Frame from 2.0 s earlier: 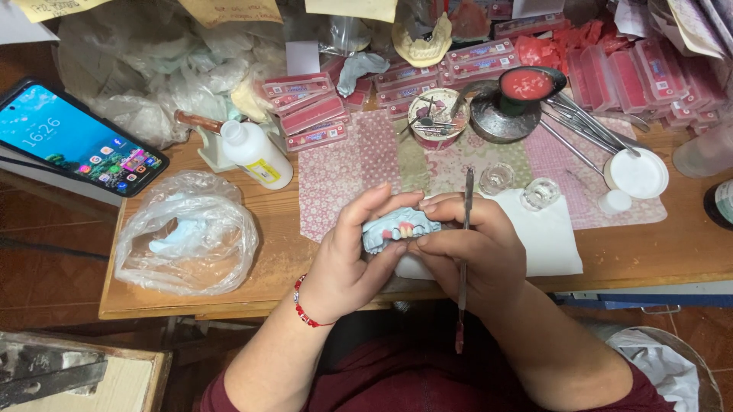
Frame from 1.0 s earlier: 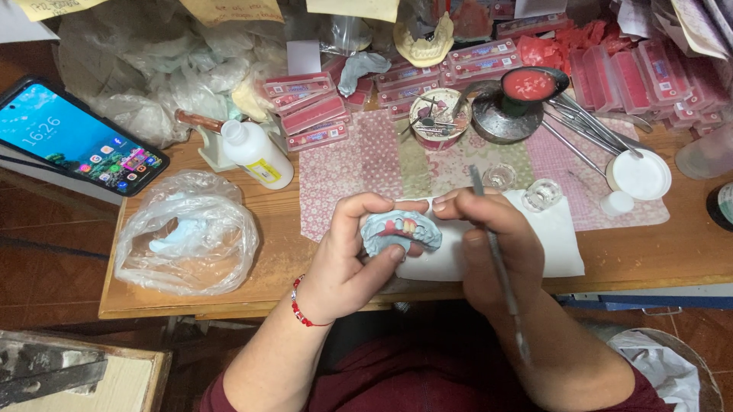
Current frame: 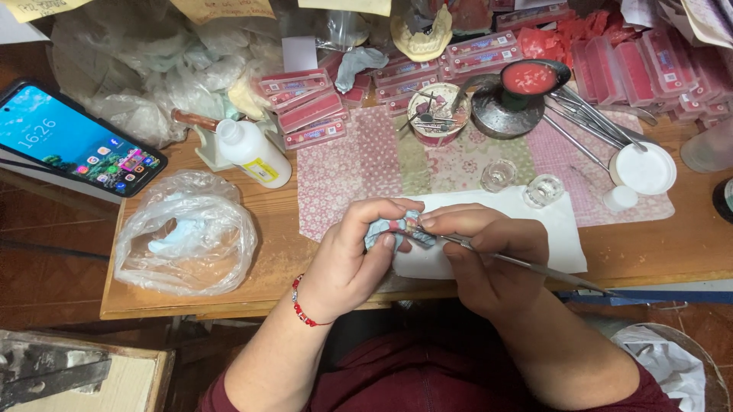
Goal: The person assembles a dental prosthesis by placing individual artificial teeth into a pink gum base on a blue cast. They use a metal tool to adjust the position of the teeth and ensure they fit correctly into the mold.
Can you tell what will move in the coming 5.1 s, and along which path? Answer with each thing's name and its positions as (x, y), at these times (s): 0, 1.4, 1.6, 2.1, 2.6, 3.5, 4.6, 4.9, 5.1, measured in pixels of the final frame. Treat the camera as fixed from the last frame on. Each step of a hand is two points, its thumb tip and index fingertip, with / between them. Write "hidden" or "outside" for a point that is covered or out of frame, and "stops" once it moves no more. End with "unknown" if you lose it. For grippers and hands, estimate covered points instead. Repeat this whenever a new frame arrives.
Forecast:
blue dental cast with pink gum base and teeth: (399, 230) (388, 220) (385, 219) (388, 218) (393, 222) (389, 251) stops
double-ended metal wax spatula: (538, 269) (507, 277) (507, 277) (505, 290) (516, 265) (486, 253) (470, 258) stops
left hand: (391, 234)/(397, 209) (391, 239)/(382, 178) (390, 238)/(378, 175) (396, 247)/(384, 187) (397, 243)/(379, 205) (389, 253)/(407, 217) (393, 249)/(405, 216) stops
right hand: (451, 242)/(482, 236) (434, 241)/(463, 238) (431, 240)/(457, 235) (428, 250)/(455, 246) (457, 245)/(489, 238) (430, 252)/(448, 223) (424, 250)/(436, 227) stops

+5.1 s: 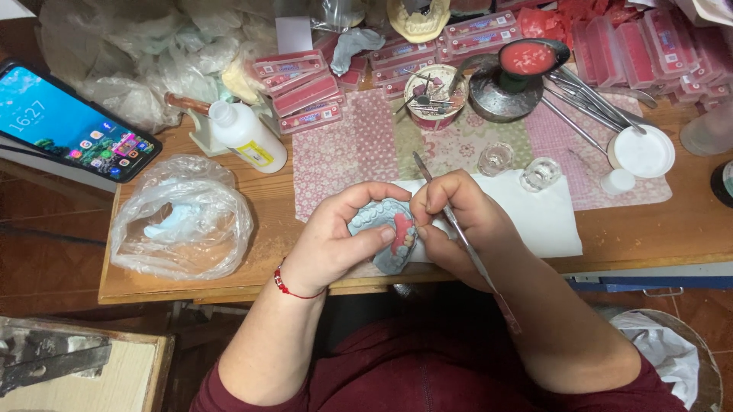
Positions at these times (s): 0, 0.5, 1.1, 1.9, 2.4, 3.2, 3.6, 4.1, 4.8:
blue dental cast with pink gum base and teeth: (386, 232) (386, 232) (389, 231) (388, 232) (387, 233) (386, 233) (385, 234) (383, 223) (380, 213)
double-ended metal wax spatula: (466, 243) (462, 245) (460, 248) (463, 249) (460, 249) (458, 251) (458, 251) (479, 241) (484, 251)
left hand: (392, 235)/(405, 200) (391, 234)/(404, 200) (393, 233)/(405, 201) (392, 232)/(404, 200) (391, 232)/(403, 201) (392, 232)/(404, 203) (392, 234)/(404, 204) (384, 225)/(393, 190) (381, 214)/(380, 178)
right hand: (419, 232)/(431, 211) (422, 233)/(432, 212) (422, 231)/(433, 213) (424, 235)/(437, 216) (420, 235)/(433, 215) (419, 236)/(432, 218) (418, 235)/(432, 220) (433, 221)/(457, 206) (436, 218)/(463, 216)

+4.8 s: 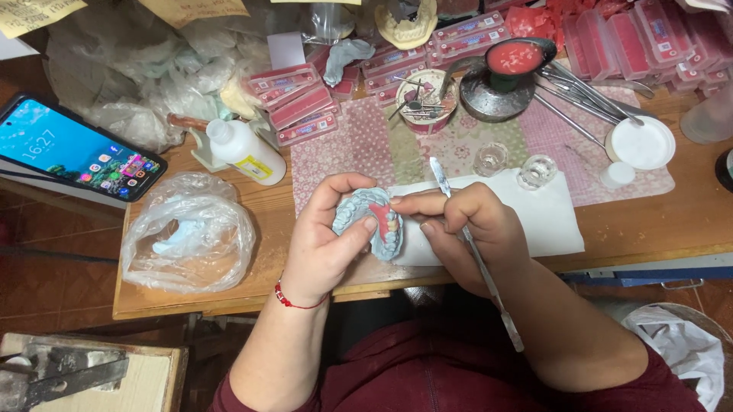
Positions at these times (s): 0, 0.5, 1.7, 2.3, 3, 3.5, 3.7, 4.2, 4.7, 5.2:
blue dental cast with pink gum base and teeth: (372, 221) (372, 219) (376, 234) (379, 235) (381, 235) (379, 235) (378, 236) (383, 237) (383, 236) (363, 209)
double-ended metal wax spatula: (475, 254) (473, 254) (465, 264) (458, 266) (459, 269) (461, 271) (464, 267) (462, 268) (464, 270) (572, 224)
left hand: (374, 222)/(370, 186) (373, 222)/(368, 184) (401, 235)/(366, 219) (404, 232)/(370, 219) (406, 232)/(373, 218) (402, 233)/(372, 219) (402, 232)/(366, 219) (405, 238)/(370, 221) (406, 237)/(370, 220) (372, 217)/(356, 190)
right hand: (427, 223)/(452, 220) (420, 220)/(447, 217) (406, 243)/(450, 246) (408, 241)/(442, 258) (407, 239)/(441, 252) (406, 243)/(444, 256) (409, 240)/(450, 251) (406, 245)/(447, 251) (407, 244)/(449, 253) (530, 192)/(494, 182)

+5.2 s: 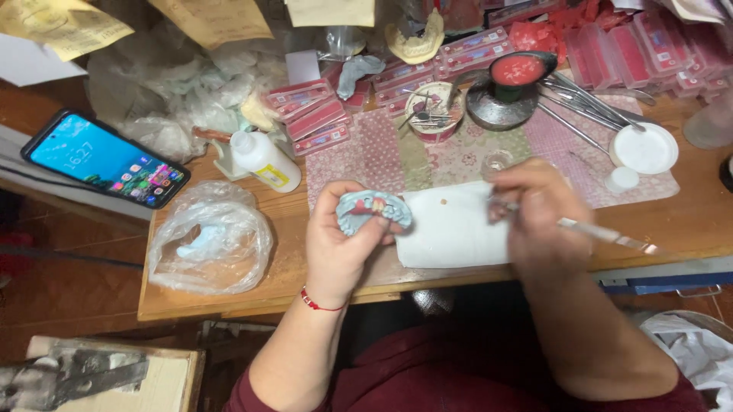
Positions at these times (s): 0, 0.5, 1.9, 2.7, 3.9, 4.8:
blue dental cast with pink gum base and teeth: (373, 212) (395, 221) (381, 236) stops
double-ended metal wax spatula: (578, 225) (675, 171) (511, 187) (517, 193) (481, 213) (486, 216)
left hand: (382, 220)/(367, 194) (399, 227)/(395, 203) (383, 241)/(376, 200) (384, 244)/(376, 202) (378, 242)/(365, 210) (379, 240)/(370, 213)
right hand: (536, 194)/(501, 185) (607, 165)/(589, 169) (469, 214)/(484, 182) (465, 221)/(482, 192) (458, 225)/(465, 207) (459, 228)/(469, 208)

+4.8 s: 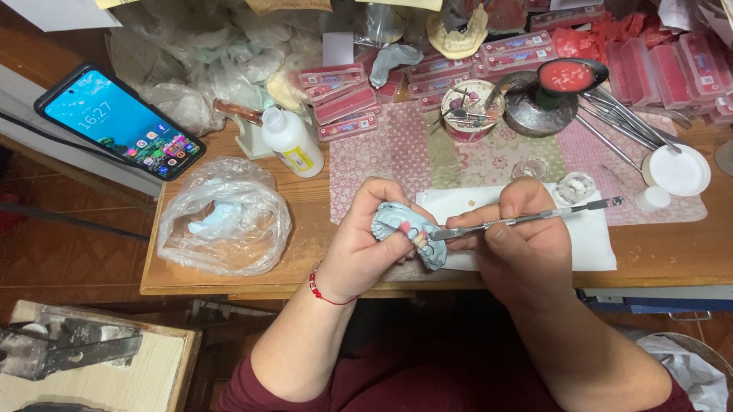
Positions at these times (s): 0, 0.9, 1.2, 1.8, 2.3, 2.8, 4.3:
blue dental cast with pink gum base and teeth: (409, 232) (409, 227) (402, 234) (403, 231) (403, 230) (397, 226) (396, 221)
double-ended metal wax spatula: (526, 219) (692, 188) (623, 239) (554, 240) (556, 248) (541, 269) (534, 280)
left hand: (409, 234)/(402, 205) (414, 231)/(418, 203) (406, 234)/(412, 209) (409, 230)/(416, 212) (412, 229)/(417, 210) (407, 228)/(412, 206) (402, 222)/(403, 199)
right hand: (497, 229)/(506, 209) (617, 179)/(644, 186) (564, 222)/(591, 227) (489, 242)/(513, 230) (487, 244)/(515, 234) (480, 253)/(508, 244) (474, 258)/(502, 250)

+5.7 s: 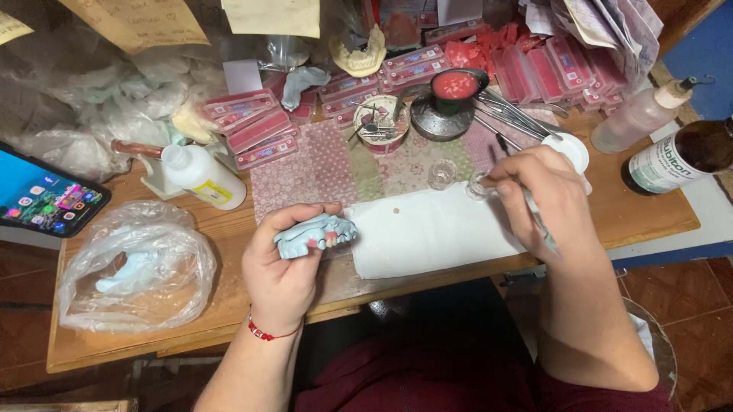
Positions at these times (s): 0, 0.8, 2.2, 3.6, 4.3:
blue dental cast with pink gum base and teeth: (315, 235) (305, 240) (308, 242) (305, 241) (328, 212)
double-ended metal wax spatula: (529, 200) (426, 278) (394, 280) (404, 273) (489, 217)
left hand: (324, 232)/(317, 212) (311, 239)/(305, 217) (318, 237)/(308, 217) (316, 237)/(307, 217) (337, 237)/(311, 174)
right hand: (496, 180)/(497, 175) (390, 305)/(405, 271) (365, 335)/(374, 269) (376, 314)/(385, 262) (457, 204)/(452, 188)

